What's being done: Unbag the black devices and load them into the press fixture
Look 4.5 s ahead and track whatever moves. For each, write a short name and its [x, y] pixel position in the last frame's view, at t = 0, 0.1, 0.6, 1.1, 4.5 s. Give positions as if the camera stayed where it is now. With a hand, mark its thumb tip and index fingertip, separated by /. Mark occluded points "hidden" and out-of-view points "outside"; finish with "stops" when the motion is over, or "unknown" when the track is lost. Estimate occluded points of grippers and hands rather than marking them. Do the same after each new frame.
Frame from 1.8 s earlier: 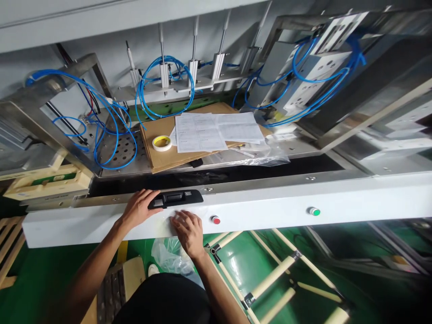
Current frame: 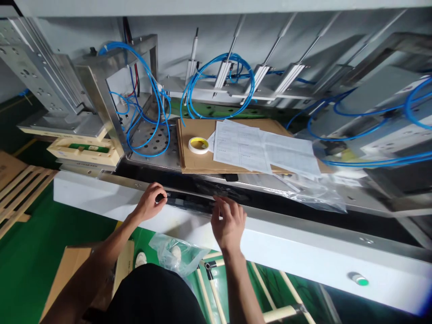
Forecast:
clear plastic sleeve: [190, 202] [190, 202] [190, 210] [192, 210] hidden
left hand: [163, 196]/[164, 198] [163, 196]/[164, 198] [168, 211]/[170, 201] [164, 210]/[175, 207] unknown
right hand: [213, 205]/[209, 198] [196, 209]/[195, 200] [183, 215]/[181, 202] [189, 216]/[186, 207] unknown

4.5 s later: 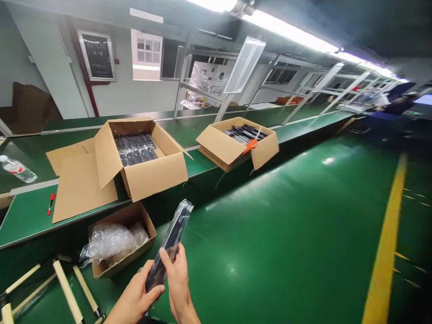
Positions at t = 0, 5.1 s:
flat cardboard sheet: [83, 187] [114, 159]
left hand: [165, 288]/[164, 266] [134, 194]/[136, 197]
right hand: [166, 246]/[169, 239] [149, 166]/[155, 166]

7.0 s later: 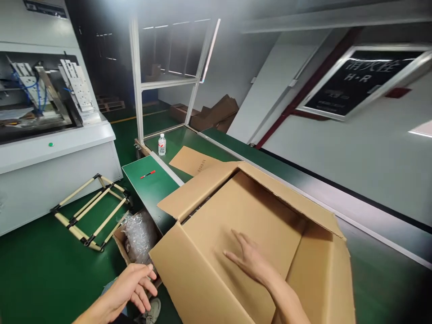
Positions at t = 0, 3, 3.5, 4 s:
left hand: [153, 258]/[153, 276] outside unknown

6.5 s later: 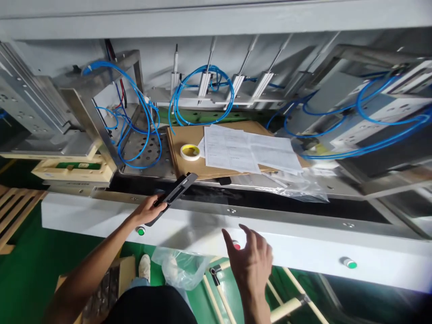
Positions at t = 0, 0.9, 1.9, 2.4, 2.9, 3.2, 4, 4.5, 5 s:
long black plastic device: [169, 199] [143, 212] [73, 158] [84, 152] [79, 155] [81, 156] [70, 166] stops
left hand: [166, 202]/[168, 199] [141, 215]/[146, 220] unknown
right hand: [222, 224]/[235, 219] [205, 217]/[214, 192] [80, 162]/[93, 151] [87, 157]/[94, 147] [89, 167]/[93, 155] [97, 168]/[99, 155] [173, 251]/[171, 241] [323, 261]/[344, 260] [309, 256]/[344, 251]

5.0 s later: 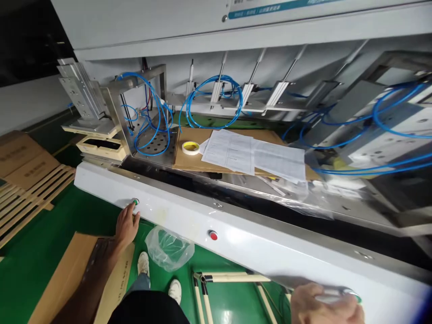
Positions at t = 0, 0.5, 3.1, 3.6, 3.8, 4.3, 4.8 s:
bagged black device: hidden hidden [115, 258] [115, 257] [96, 269] [127, 300] outside
left hand: [137, 212]/[134, 204] [156, 207]/[155, 191] unknown
right hand: [303, 277]/[350, 283] [195, 217]/[202, 200] unknown

